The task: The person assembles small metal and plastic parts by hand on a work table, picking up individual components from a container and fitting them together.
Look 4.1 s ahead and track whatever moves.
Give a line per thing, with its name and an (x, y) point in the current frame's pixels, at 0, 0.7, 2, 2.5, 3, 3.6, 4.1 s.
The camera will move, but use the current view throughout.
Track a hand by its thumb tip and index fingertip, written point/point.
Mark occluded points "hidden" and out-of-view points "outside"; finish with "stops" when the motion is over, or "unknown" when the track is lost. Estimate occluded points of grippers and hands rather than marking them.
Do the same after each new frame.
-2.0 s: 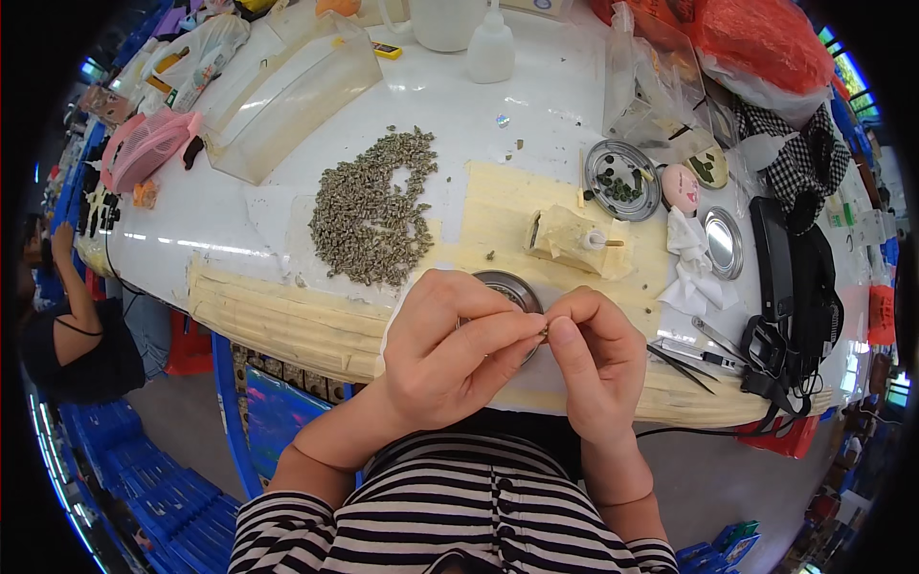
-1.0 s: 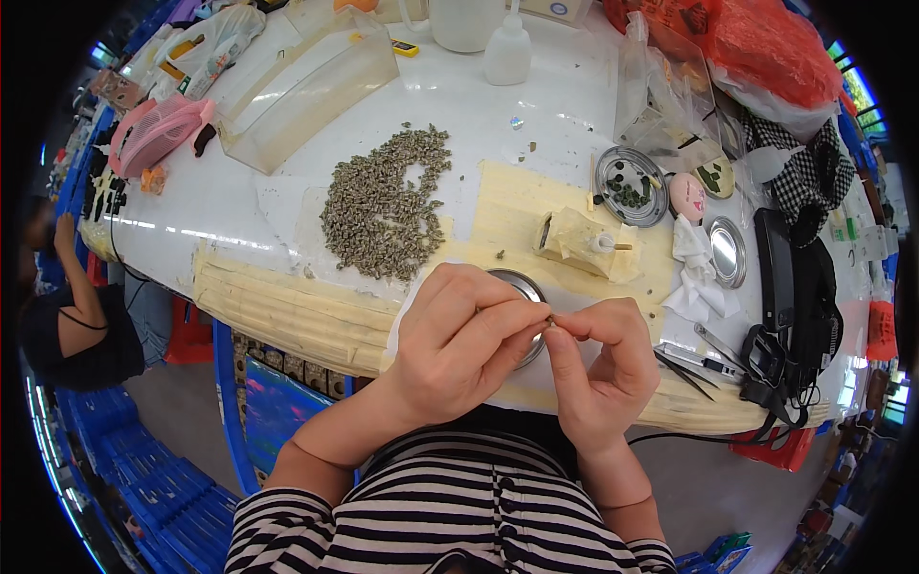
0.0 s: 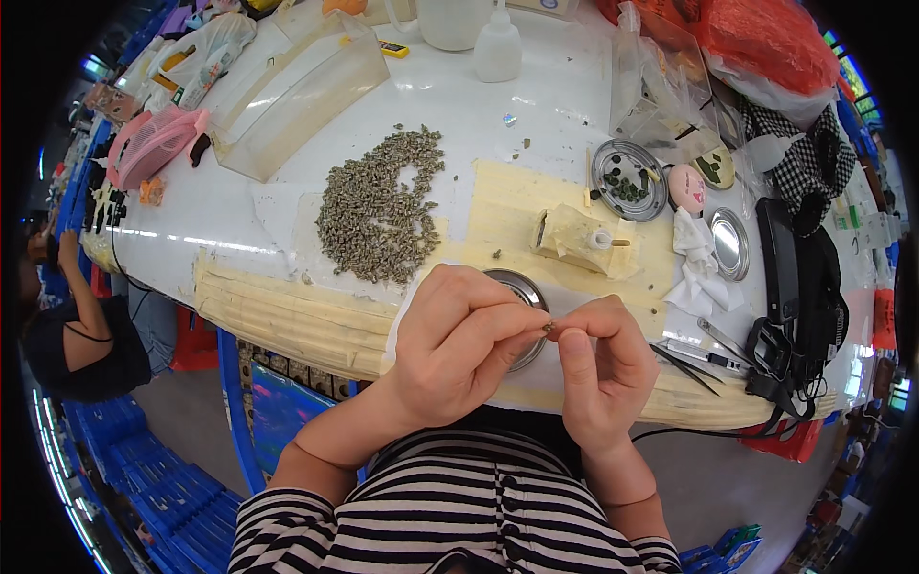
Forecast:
small metal component: (549, 327) (542, 318) hidden (546, 330) (549, 334) (544, 326) (538, 308)
left hand: (530, 327)/(536, 316) (526, 320)/(531, 305) (514, 337)/(537, 312) (530, 335)/(538, 315) (532, 336)/(540, 319) (530, 327)/(535, 310) (520, 312)/(523, 298)
right hand: (550, 335)/(554, 325) (533, 343)/(547, 317) (546, 328)/(552, 326) (547, 328)/(552, 327) (549, 323)/(554, 319) (549, 324)/(549, 317) (623, 251)/(639, 230)

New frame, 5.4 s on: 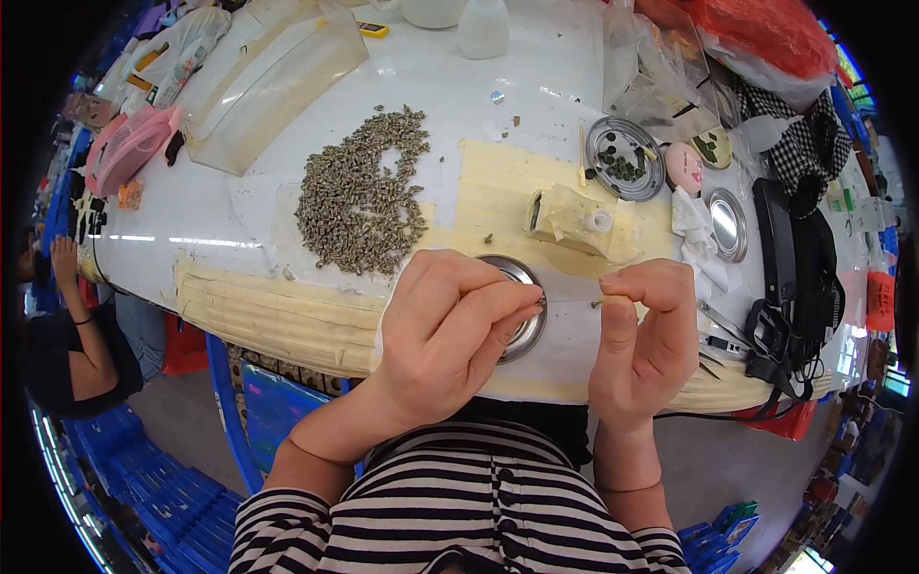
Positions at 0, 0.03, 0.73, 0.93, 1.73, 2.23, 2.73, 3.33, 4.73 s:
thin glue needle with taped handle: (606, 297) (606, 297) (612, 297) (647, 282) (618, 227) stops
right hand: (591, 291)/(610, 290) (593, 290)/(611, 290) (605, 288)/(616, 287) (643, 275)/(653, 273) (541, 313)/(544, 302) (535, 330)/(544, 300) (542, 321)/(544, 310) (541, 328)/(554, 307) (602, 295)/(619, 275)

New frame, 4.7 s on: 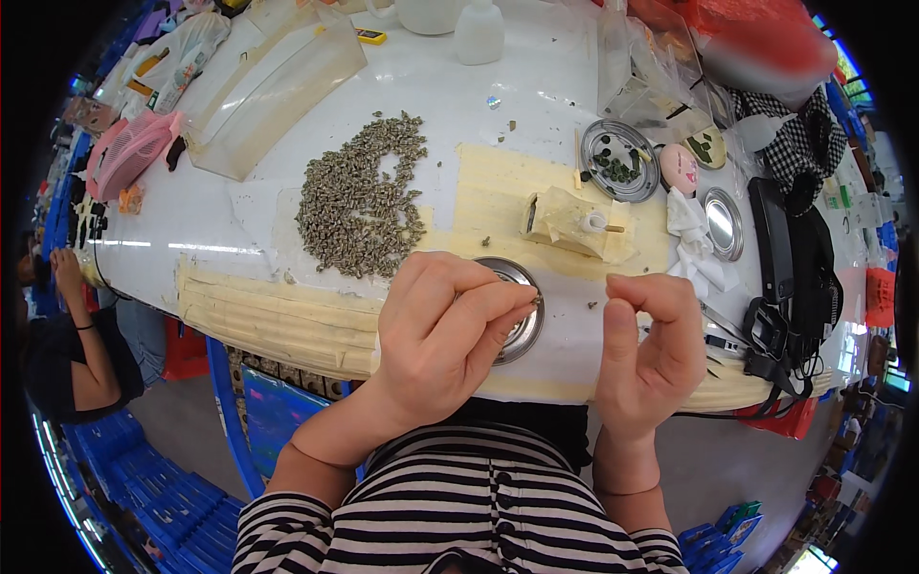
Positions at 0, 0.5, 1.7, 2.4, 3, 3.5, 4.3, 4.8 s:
small metal component: (536, 298) (536, 298) hidden (542, 301) (537, 299) (530, 307) (551, 319) (558, 325)
thin glue needle with taped handle: (612, 228) (612, 228) (600, 301) (601, 301) (658, 245) (597, 211) stops
right hand: (598, 295)/(615, 275) (622, 237)/(638, 225) (587, 291)/(605, 292) (589, 288)/(608, 289) (657, 241)/(673, 244) (540, 323)/(550, 291) (551, 328)/(572, 308) (551, 332)/(563, 313)

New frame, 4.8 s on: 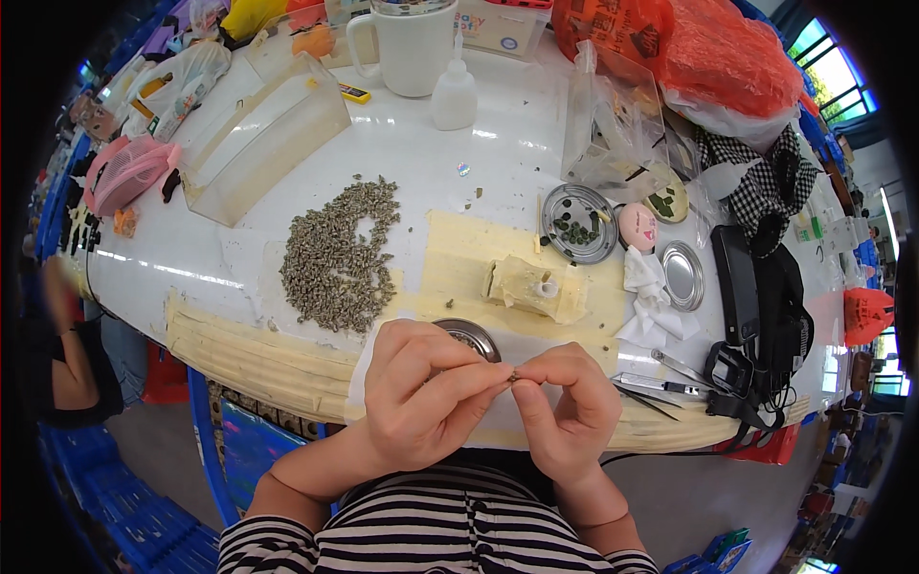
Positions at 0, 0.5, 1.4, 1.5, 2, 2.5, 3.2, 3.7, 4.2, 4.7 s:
right hand: (507, 384)/(517, 368) (503, 389)/(510, 374) (507, 388)/(518, 364) (504, 389)/(512, 371) (508, 393)/(517, 373) (505, 384)/(511, 360) (505, 382)/(508, 359) (516, 381)/(520, 362) (512, 378)/(514, 358) (489, 385)/(493, 369)

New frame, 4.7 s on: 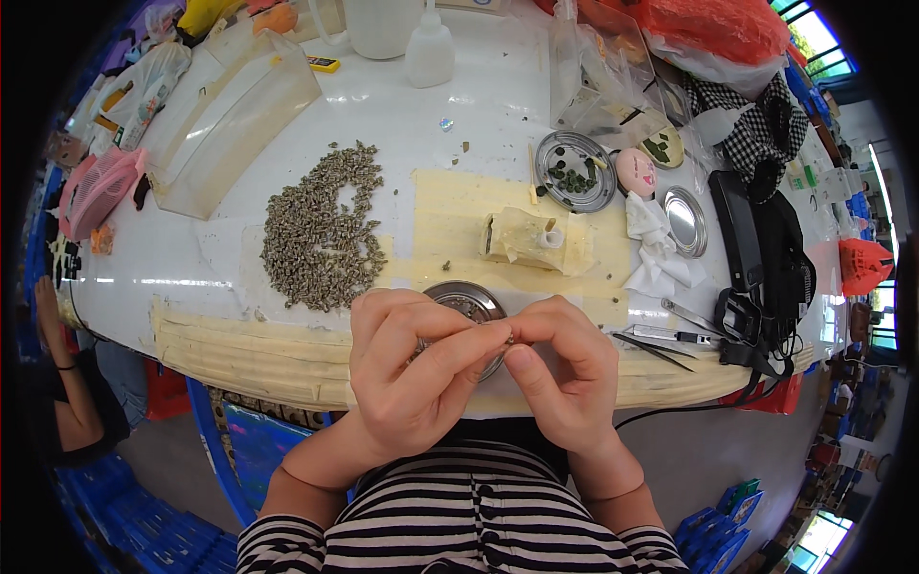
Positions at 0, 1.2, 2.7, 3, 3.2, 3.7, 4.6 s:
small metal component: (510, 340) (505, 321) (508, 322) (508, 321) (508, 322) (502, 327) (521, 350)
thin glue needle with taped handle: (551, 225) (549, 226) (564, 309) (569, 306) (608, 292) (569, 227) (569, 227)
left hand: (487, 346)/(501, 327) (487, 330)/(489, 313) (489, 333)/(490, 316) (485, 330)/(486, 316) (486, 331)/(488, 317) (487, 336)/(488, 317) (501, 356)/(504, 339)
right hand: (497, 351)/(501, 333) (557, 237)/(567, 222) (553, 304)/(568, 295) (561, 301)/(573, 293) (604, 284)/(612, 280) (579, 250)/(598, 224) (517, 334)/(505, 337)

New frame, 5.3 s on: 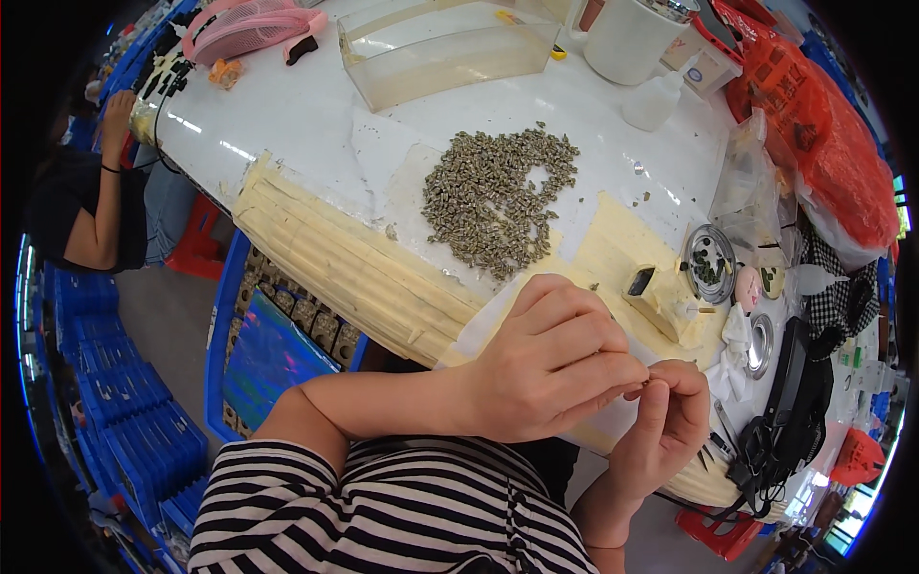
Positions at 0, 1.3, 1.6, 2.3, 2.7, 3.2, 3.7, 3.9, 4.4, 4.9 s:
small metal component: (645, 383) hidden hidden hidden (642, 376) (625, 370) (625, 366) (622, 362) (634, 380) (639, 368)
left hand: (621, 388)/(638, 370) (627, 396)/(642, 376) (628, 393)/(643, 374) (630, 397)/(638, 379) (624, 380)/(631, 363) (605, 364)/(623, 355) (603, 363)/(617, 352) (604, 363)/(618, 352) (611, 378)/(631, 366) (621, 370)/(632, 359)
right hand: (651, 377)/(646, 380) (658, 381)/(638, 383) (660, 386)/(645, 388) (657, 381)/(639, 383) (650, 397)/(650, 371) (620, 391)/(617, 360) (614, 389)/(628, 367) (608, 386)/(624, 364) (620, 385)/(626, 374) (633, 377)/(636, 359)

